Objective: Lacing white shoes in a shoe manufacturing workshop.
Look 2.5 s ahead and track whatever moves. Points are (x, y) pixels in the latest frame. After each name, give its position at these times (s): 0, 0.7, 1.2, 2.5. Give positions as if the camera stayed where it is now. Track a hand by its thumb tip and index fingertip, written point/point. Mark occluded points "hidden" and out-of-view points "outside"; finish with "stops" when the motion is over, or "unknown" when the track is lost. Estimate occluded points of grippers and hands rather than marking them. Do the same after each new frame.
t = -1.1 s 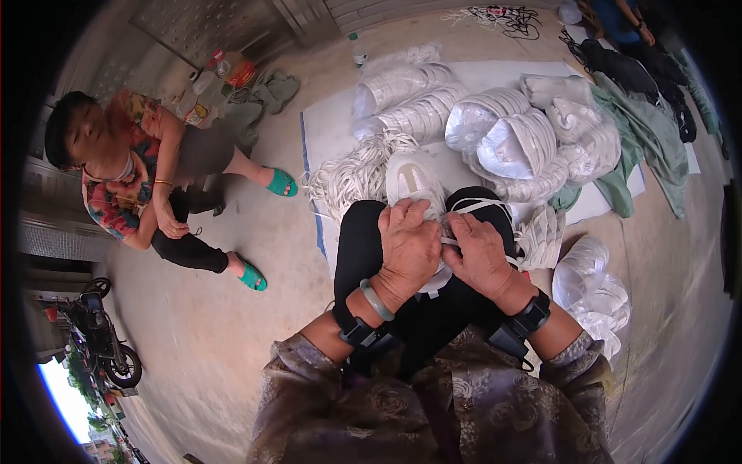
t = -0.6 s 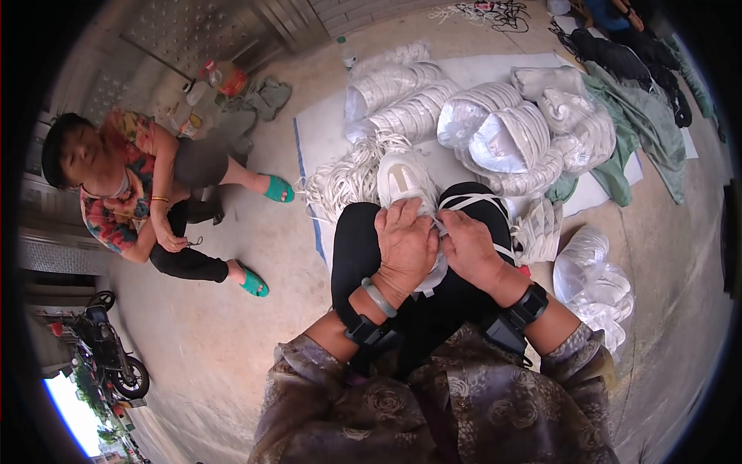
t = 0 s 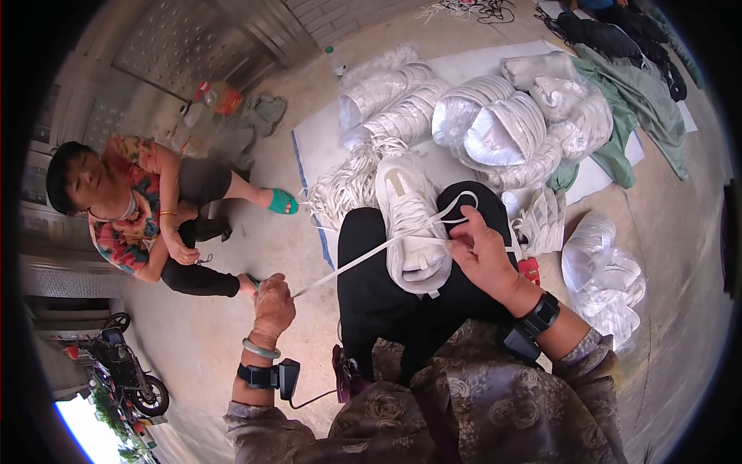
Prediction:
white flat shoelace: (406, 235) (425, 236) (405, 242) (417, 232)
left hand: (292, 299)/(291, 297) (384, 261)/(383, 261) (323, 305)/(321, 304) (367, 268)/(373, 281)
right hand: (452, 245)/(461, 210) (458, 225)/(459, 205) (483, 243)/(475, 221) (449, 240)/(450, 247)

